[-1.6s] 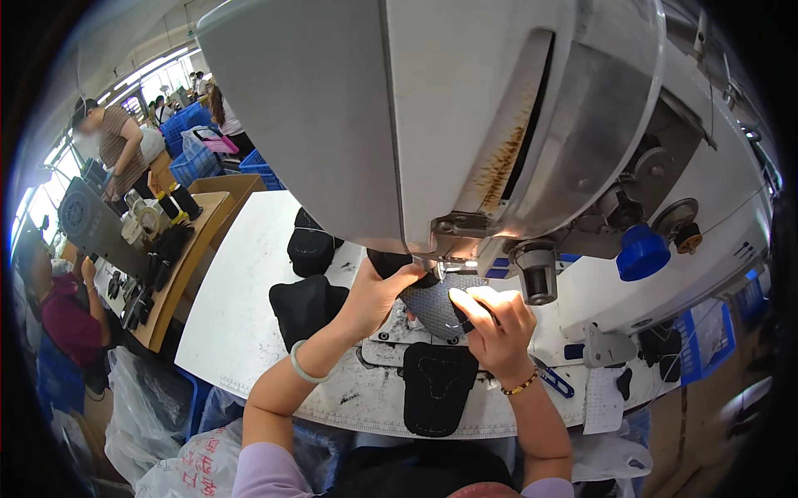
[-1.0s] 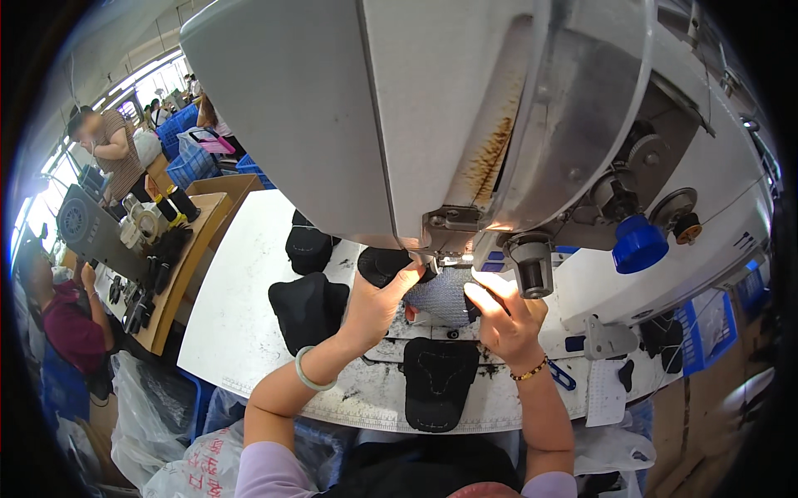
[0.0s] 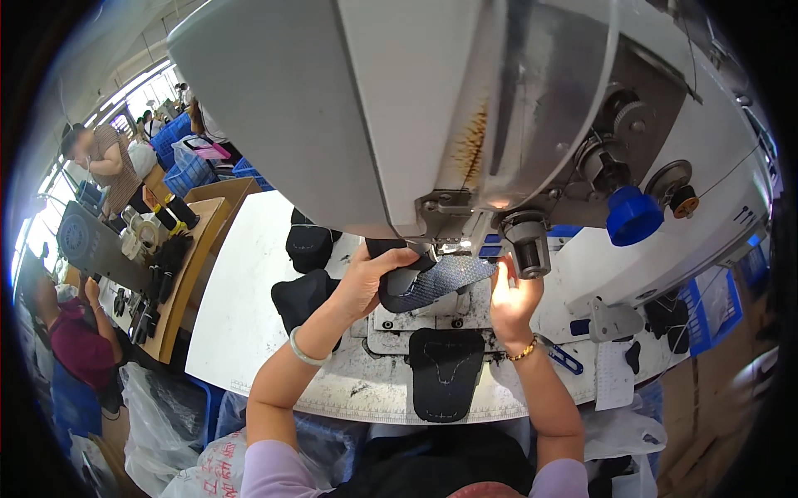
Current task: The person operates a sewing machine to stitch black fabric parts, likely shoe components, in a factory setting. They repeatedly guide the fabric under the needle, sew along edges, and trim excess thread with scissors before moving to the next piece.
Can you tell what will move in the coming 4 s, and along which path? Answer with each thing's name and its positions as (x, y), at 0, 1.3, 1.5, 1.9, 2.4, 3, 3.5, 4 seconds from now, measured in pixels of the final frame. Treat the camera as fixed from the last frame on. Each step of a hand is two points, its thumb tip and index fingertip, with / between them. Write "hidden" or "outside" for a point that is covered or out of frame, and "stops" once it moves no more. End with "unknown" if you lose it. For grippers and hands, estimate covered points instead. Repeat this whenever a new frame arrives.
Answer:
black mesh shoe tongue with patch: (426, 276) (423, 281) (432, 273) (446, 278) (443, 279) (431, 269) (437, 271) (444, 268)
left hand: (408, 250)/(409, 238) (363, 294)/(362, 279) (412, 301)/(427, 279) (420, 308)/(440, 286) (419, 294)/(435, 276) (410, 267)/(419, 256) (405, 276)/(425, 261) (416, 297)/(422, 273)
right hand: (497, 264)/(497, 244) (467, 295)/(462, 294) (467, 297)/(460, 292) (470, 301)/(466, 295) (470, 297)/(457, 287) (451, 287)/(448, 272) (441, 297)/(445, 283) (451, 288)/(451, 275)

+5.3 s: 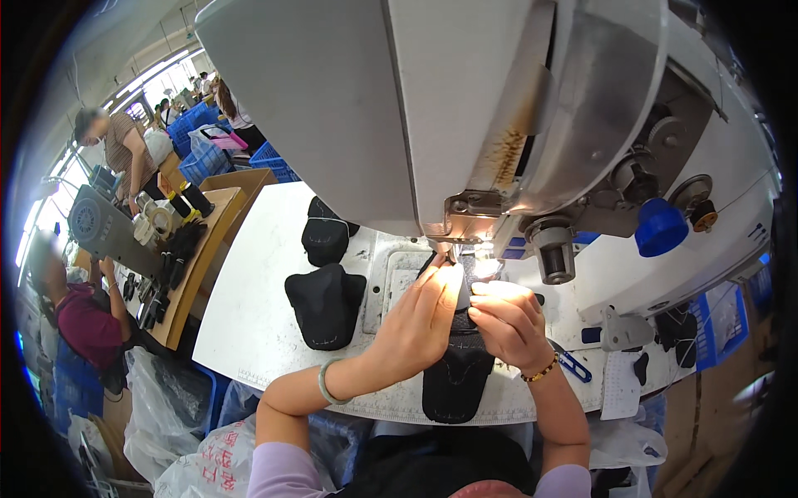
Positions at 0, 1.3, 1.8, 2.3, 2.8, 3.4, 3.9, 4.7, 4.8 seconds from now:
black mesh shoe tongue with patch: (461, 293) (450, 265) (450, 273) (463, 282) (426, 283) (438, 303) (462, 302) (458, 295) (453, 292)
left hand: (437, 310)/(455, 275) (420, 268)/(435, 252) (419, 284)/(441, 256) (437, 298)/(447, 262) (426, 257)/(437, 246) (434, 277)/(441, 258) (457, 289)/(457, 274) (450, 270)/(446, 259) (439, 263)/(443, 256)
right hand: (474, 318)/(474, 310) (468, 293)/(464, 277) (470, 290)/(467, 276) (474, 284)/(471, 265) (472, 297)/(468, 281) (475, 309)/(464, 294) (489, 301)/(489, 283) (499, 295)/(487, 275) (500, 298)/(483, 281)

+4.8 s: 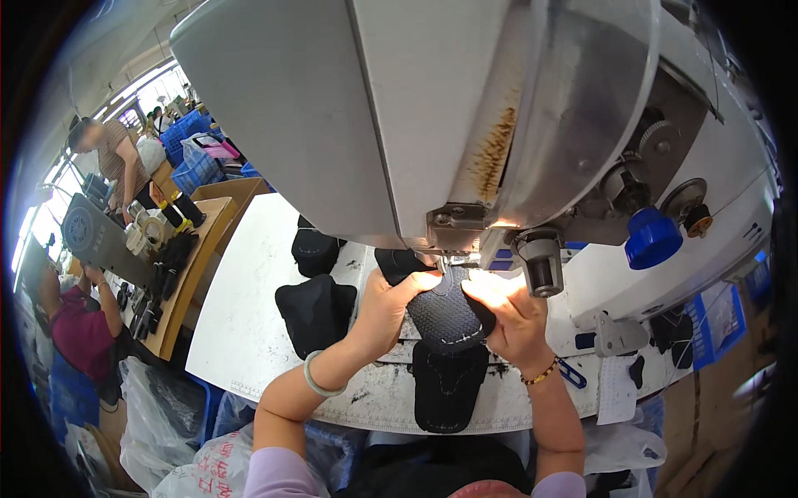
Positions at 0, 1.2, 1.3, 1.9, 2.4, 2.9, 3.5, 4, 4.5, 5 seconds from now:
black mesh shoe tongue with patch: (443, 303) (293, 295) (305, 310) (314, 313) stops
black mesh shoe tongue: (448, 387) (448, 387) (448, 387) (448, 387) (456, 384) (448, 357) (443, 357) (442, 345) (437, 306) (436, 304)
small black T-shaped patch: hidden (503, 312) (503, 312) (515, 305) (520, 292) (453, 345) (452, 334) (439, 313) (420, 264) (422, 265)
left hand: (428, 273)/(431, 266) (276, 281)/(284, 279) (283, 296)/(289, 297) (435, 374)/(435, 337) (434, 365)/(434, 355) (431, 318)/(435, 309) (446, 334)/(452, 316) (436, 317)/(441, 306) (422, 256)/(428, 248) (423, 253)/(433, 247)
right hand: (491, 307)/(472, 290) (524, 266)/(527, 250) (524, 264)/(526, 248) (521, 311)/(525, 298) (529, 291)/(540, 279) (474, 343)/(489, 336) (461, 326)/(484, 326) (465, 353)/(450, 356) (457, 316)/(449, 284) (458, 316)/(445, 285)

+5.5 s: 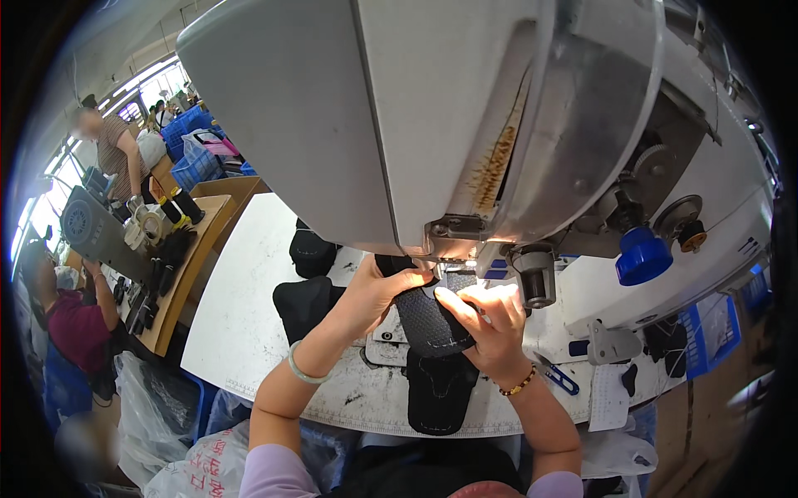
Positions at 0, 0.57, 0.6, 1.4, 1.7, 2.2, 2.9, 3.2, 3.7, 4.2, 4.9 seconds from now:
black mesh shoe tongue: (426, 309) (427, 300) (426, 299) (429, 289) (429, 290) (425, 289) (419, 296) (423, 298) (427, 297) (432, 291) (448, 294)
small black T-shaped patch: (415, 274) (417, 275) (416, 275) (395, 272) (395, 275) (405, 272) (405, 283) (409, 289) (423, 293) (429, 288) (431, 282)
left hand: (423, 270)/(426, 257) (420, 262)/(423, 247) (419, 261)/(422, 247) (417, 272)/(424, 271) (419, 273)/(428, 272) (397, 277)/(418, 283) (417, 281)/(421, 269) (422, 285)/(423, 277) (430, 281)/(435, 278) (413, 317)/(425, 301) (426, 317)/(442, 303)
right hand: (459, 329)/(436, 301) (468, 323)/(446, 293) (469, 323)/(448, 295) (467, 320)/(452, 305) (476, 315)/(458, 304) (491, 308)/(466, 294) (484, 305)/(466, 291) (490, 305)/(472, 289) (469, 318)/(457, 311) (468, 315)/(456, 310) (476, 316)/(470, 308)

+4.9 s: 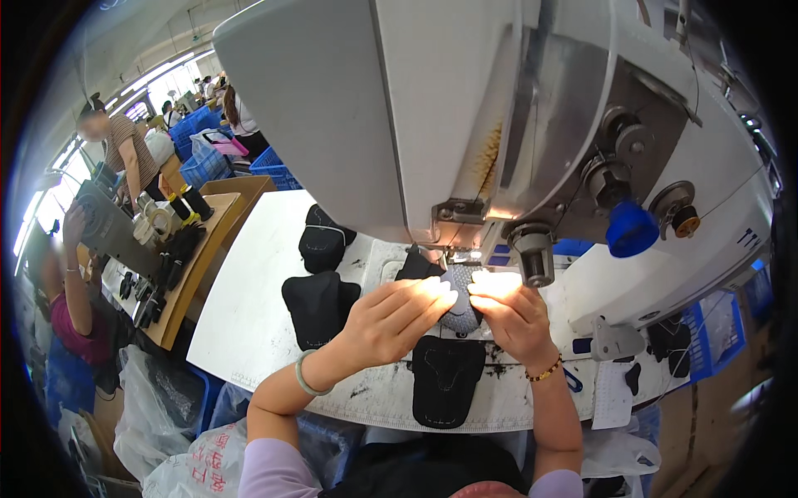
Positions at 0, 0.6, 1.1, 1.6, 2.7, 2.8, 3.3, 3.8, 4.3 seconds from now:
black mesh shoe tongue: (453, 286) (452, 287) (436, 282) (442, 281) (418, 283) (418, 286) (435, 298) (451, 297) (446, 286)
small black T-shaped patch: (436, 275) (441, 279) (435, 274) (437, 271) (412, 276) (413, 278) (428, 293) (446, 295) (444, 279)
left hand: (431, 309)/(447, 295) (424, 303)/(442, 284) (419, 276)/(430, 266) (417, 284)/(433, 270) (411, 289)/(423, 261) (411, 290)/(429, 266) (403, 314)/(434, 280) (417, 311)/(440, 279) (420, 289)/(436, 267)
right hand: (480, 310)/(475, 301) (478, 308)/(469, 297) (460, 305)/(453, 287) (460, 300)/(460, 284) (460, 294)/(462, 280) (462, 293)/(463, 279) (448, 320)/(454, 308) (472, 317)/(469, 309) (472, 302)/(463, 287)

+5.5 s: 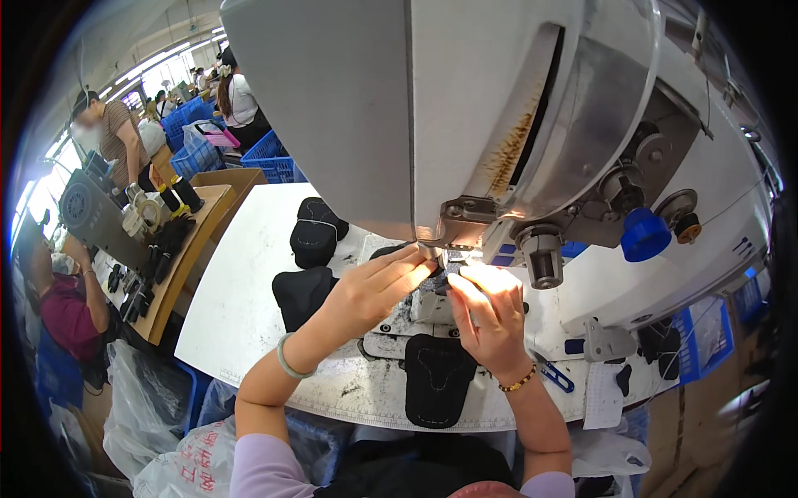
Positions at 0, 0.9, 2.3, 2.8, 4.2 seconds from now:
black mesh shoe tongue: (433, 273) (405, 293) (444, 309) (443, 299) (303, 270)
small black T-shaped patch: (429, 266) (403, 273) (419, 291) (414, 272) hidden
left hand: (398, 285)/(428, 263) (410, 268)/(426, 252) (450, 302)/(444, 286) (437, 282)/(430, 265) (280, 259)/(290, 251)
right hand: (451, 298)/(451, 278) (443, 309)/(437, 293) (485, 307)/(478, 296) (494, 302)/(472, 289) (532, 273)/(531, 263)

